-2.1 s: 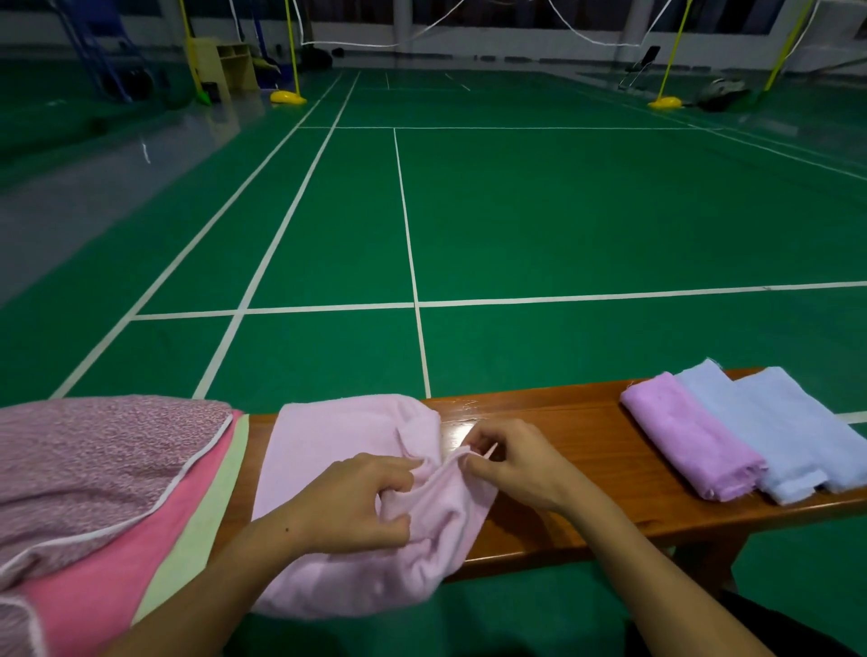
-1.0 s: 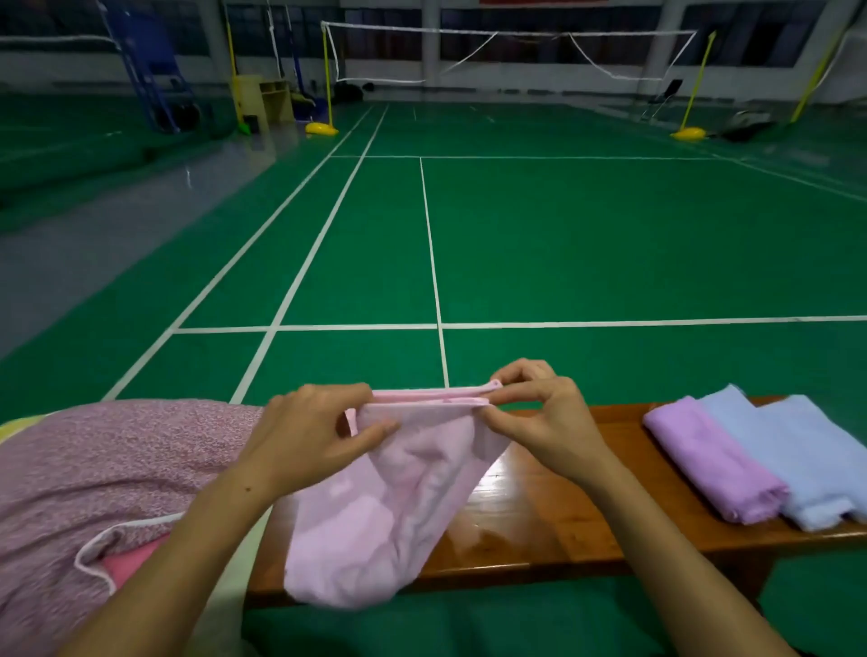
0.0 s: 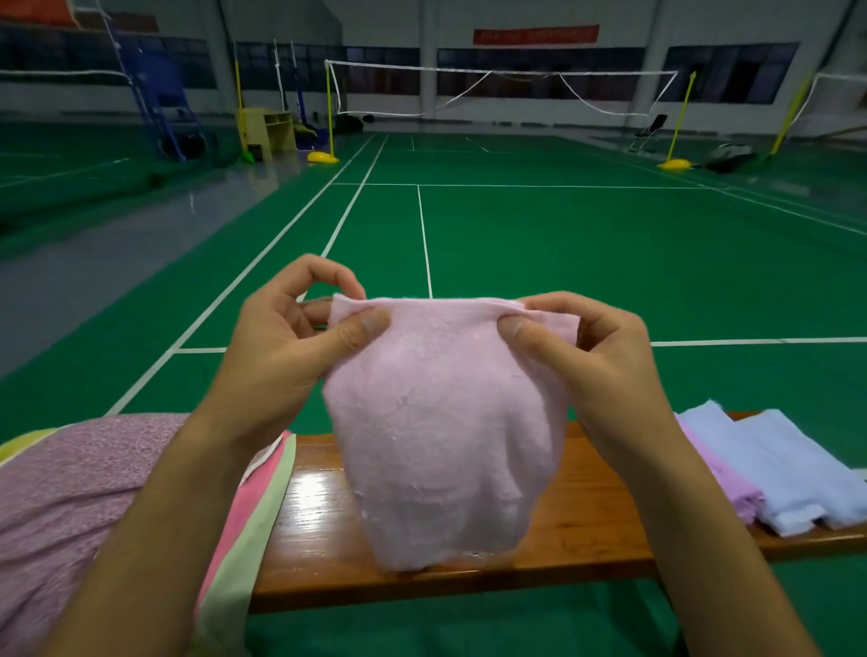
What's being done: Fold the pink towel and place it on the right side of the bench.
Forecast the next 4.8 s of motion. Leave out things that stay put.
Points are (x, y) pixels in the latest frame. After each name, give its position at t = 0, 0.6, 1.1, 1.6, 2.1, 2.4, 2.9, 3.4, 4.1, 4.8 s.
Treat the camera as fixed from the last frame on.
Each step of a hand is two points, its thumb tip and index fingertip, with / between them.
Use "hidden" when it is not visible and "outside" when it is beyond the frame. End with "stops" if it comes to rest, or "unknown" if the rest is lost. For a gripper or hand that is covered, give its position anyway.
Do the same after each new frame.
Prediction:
light pink towel: (444, 423) (438, 498) (441, 522) (441, 525) (442, 510) (439, 505) (436, 489) (449, 512) (447, 509) (446, 501)
left hand: (379, 322)/(359, 301) (405, 395)/(393, 390) (405, 443)/(407, 421) (403, 557)/(407, 512) (412, 590)/(405, 531) (410, 562)/(395, 535) (405, 527)/(397, 522) (407, 517)/(400, 514) (404, 458)/(412, 463) (411, 476)/(410, 452)
right hand: (512, 329)/(514, 327) (466, 399)/(467, 390) (478, 438)/(475, 425) (478, 547)/(482, 547) (471, 570)/(472, 532) (474, 568)/(475, 534) (475, 537)/(476, 526) (485, 514)/(492, 530) (467, 494)/(468, 472) (504, 443)/(504, 433)

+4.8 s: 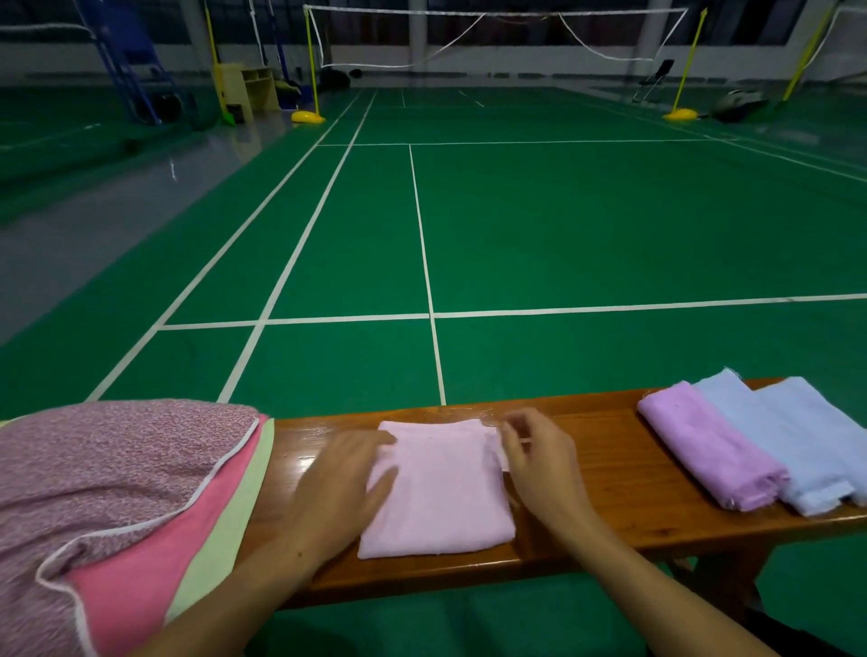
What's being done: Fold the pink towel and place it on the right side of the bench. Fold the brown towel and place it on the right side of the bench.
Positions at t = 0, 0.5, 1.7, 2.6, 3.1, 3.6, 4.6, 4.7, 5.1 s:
light pink towel: (438, 490) (435, 486) (427, 488) (418, 505) (420, 511) (416, 526) (632, 432) (649, 448) (652, 442)
left hand: (397, 465)/(396, 438) (405, 488)/(402, 437) (372, 476)/(371, 483) (405, 484)/(400, 456) (375, 466)/(357, 460) (409, 480)/(381, 469) (601, 400)/(572, 366) (645, 445)/(625, 406) (665, 475)/(645, 437)
right hand: (501, 425)/(501, 414) (471, 478)/(473, 437) (477, 473)/(480, 476) (435, 485)/(441, 452) (453, 504)/(468, 491) (415, 541)/(439, 450) (657, 441)/(647, 411) (676, 455)/(669, 428) (680, 462)/(678, 438)

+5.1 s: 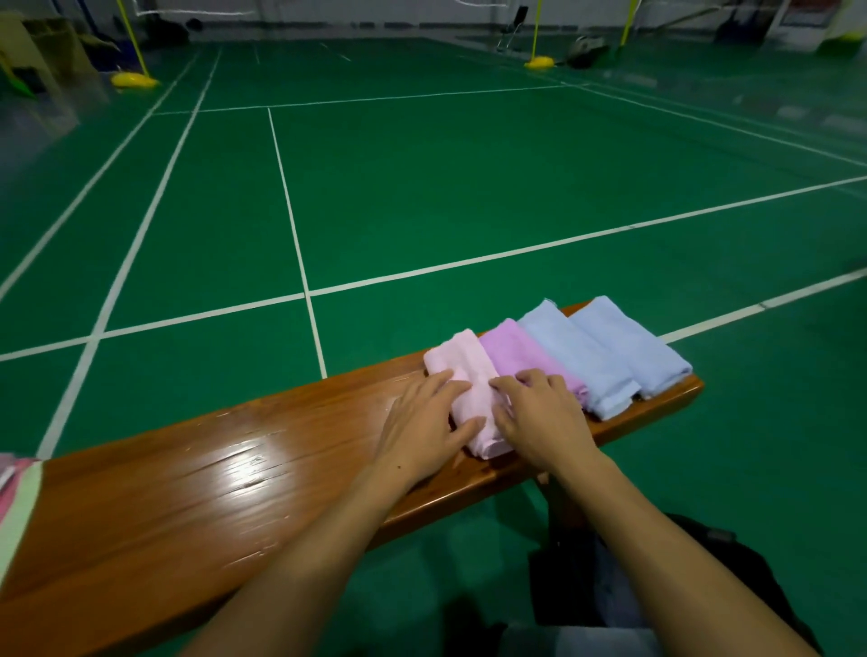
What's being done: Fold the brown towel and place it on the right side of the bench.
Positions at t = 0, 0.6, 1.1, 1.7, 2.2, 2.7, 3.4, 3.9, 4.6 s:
light pink towel: (471, 386) (459, 399) stops
brown speckled towel with leaf border: (7, 469) (7, 469) outside outside (135, 557) (166, 563) (37, 566) outside outside
left hand: (481, 416)/(468, 382) (152, 443)/(138, 446) outside outside (107, 554)/(115, 496) (129, 540)/(105, 476) outside outside outside
right hand: (495, 400)/(497, 376) (249, 429)/(254, 413) outside outside (305, 420)/(311, 388) (321, 457)/(311, 445) (286, 351)/(292, 308) (282, 255)/(271, 238) (194, 219)/(293, 275)

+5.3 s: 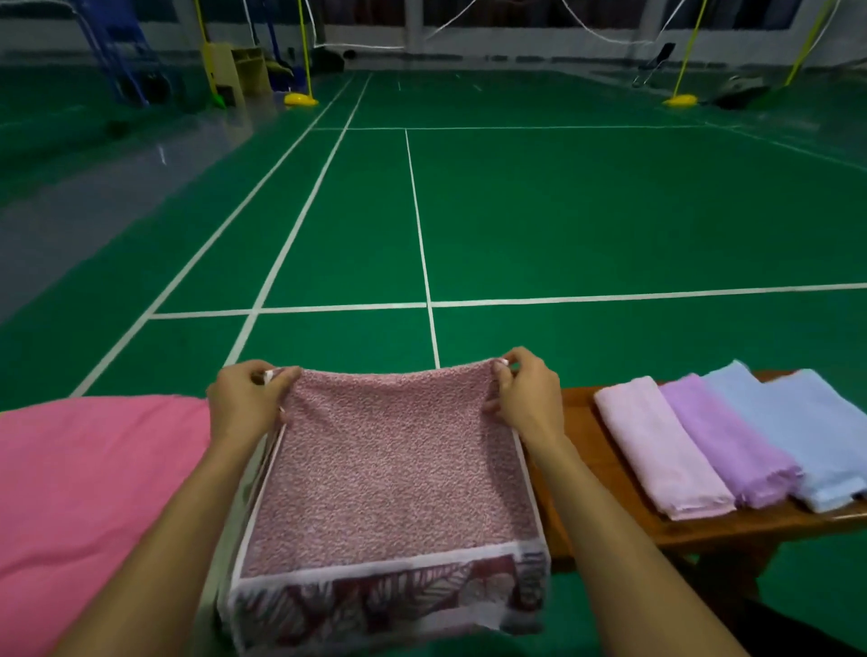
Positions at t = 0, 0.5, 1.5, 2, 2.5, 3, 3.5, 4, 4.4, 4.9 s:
brown speckled towel with leaf border: (393, 501) (396, 504) (373, 511) (381, 522) (385, 512) (384, 508) (408, 419) (410, 396) (430, 493) (429, 499)
left hand: (299, 368)/(289, 382) (355, 423)/(353, 398) (454, 492)/(483, 475) (417, 473)/(428, 467) (408, 459)/(415, 448) (375, 454)/(365, 449) (346, 316)/(325, 310) (318, 271)/(315, 269) (344, 322)/(330, 331) (360, 374)/(352, 370)
right hand: (495, 360)/(496, 369) (522, 433)/(536, 449) (478, 521)/(456, 490) (482, 531)/(480, 517) (459, 443)/(458, 438) (454, 438)/(449, 430) (459, 302)/(451, 280) (476, 277)/(490, 275) (471, 330)/(479, 331) (444, 364)/(441, 351)

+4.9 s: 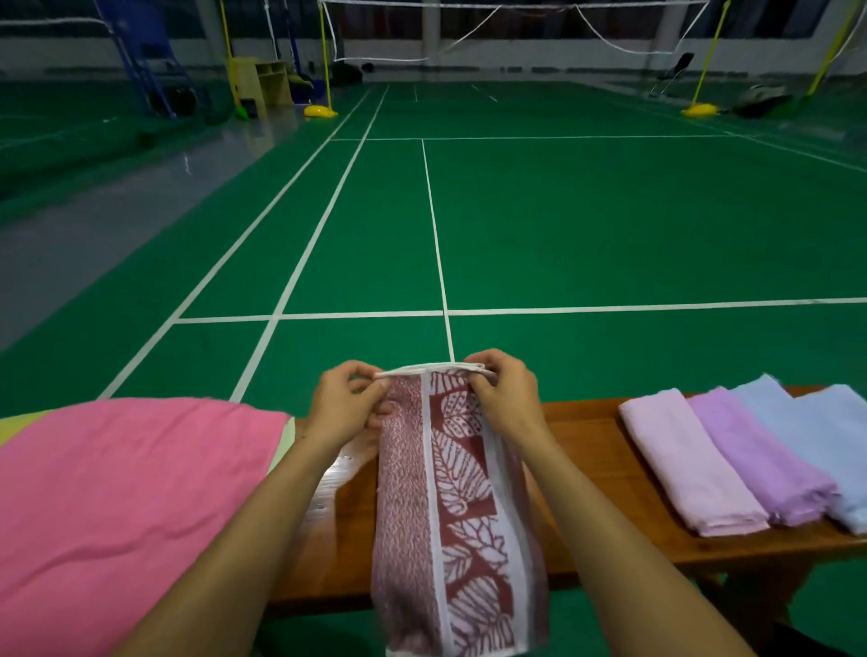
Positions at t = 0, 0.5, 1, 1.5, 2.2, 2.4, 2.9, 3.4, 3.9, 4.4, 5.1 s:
brown speckled towel with leaf border: (454, 508) (451, 519) (447, 494) (445, 482) (453, 508) (459, 529) (441, 506) (435, 493) (431, 486) stops
left hand: (388, 381)/(379, 377) (401, 499)/(408, 474) (411, 548)/(402, 520) (417, 570)/(418, 527) (409, 528)/(403, 531) (425, 545)/(424, 497) (396, 448)/(398, 457) (383, 435)/(381, 443) (392, 418)/(385, 428) (423, 486)/(419, 442) (415, 507)/(414, 469)
right hand: (470, 373)/(466, 361) (481, 487)/(480, 475) (466, 558)/(474, 519) (468, 537)/(472, 511) (479, 535)/(489, 531) (475, 523)/(477, 516) (500, 487)/(489, 460) (482, 432)/(483, 457) (480, 435)/(495, 452) (459, 468)/(464, 433) (469, 492)/(466, 453)

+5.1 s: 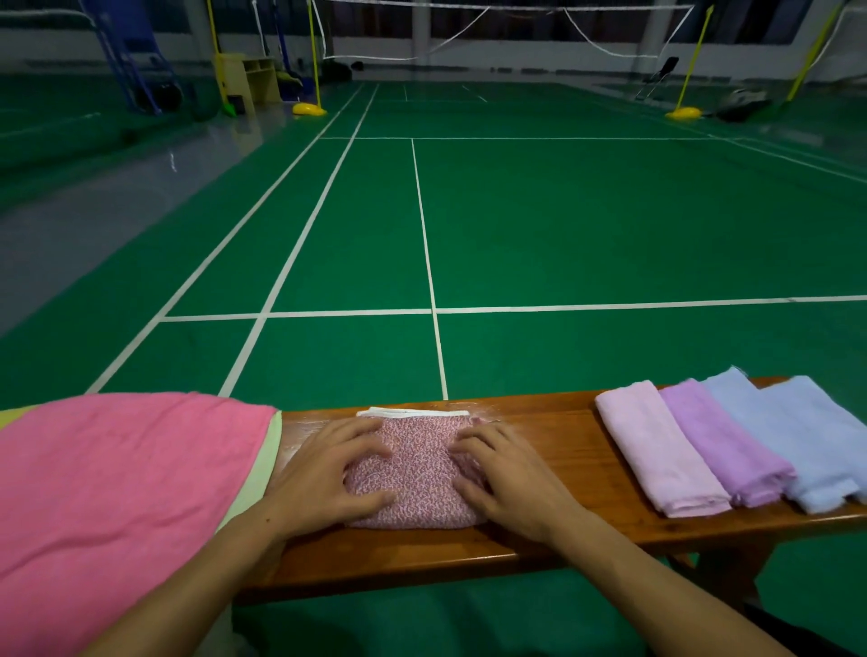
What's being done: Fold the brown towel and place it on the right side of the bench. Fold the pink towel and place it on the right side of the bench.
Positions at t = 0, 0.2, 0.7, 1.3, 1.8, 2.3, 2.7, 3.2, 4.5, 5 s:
brown speckled towel with leaf border: (417, 471) (416, 471) (411, 465) (411, 487) (397, 492) (396, 516) (400, 477) (543, 454) (579, 433) (579, 433)
left hand: (396, 493)/(395, 457) (378, 521)/(381, 481) (362, 523)/(382, 479) (363, 460)/(345, 484) (388, 478)/(391, 443) (378, 479)/(366, 464) (387, 433)/(373, 423) (535, 405)/(512, 387) (354, 425)/(338, 430) (103, 499)/(80, 480)
right hand: (449, 478)/(446, 442) (446, 517)/(444, 486) (449, 514)/(436, 470) (452, 454)/(469, 473) (426, 489)/(403, 443) (400, 516)/(417, 481) (418, 478)/(427, 418) (570, 450)/(552, 426) (438, 419)/(437, 411) (244, 485)/(255, 507)

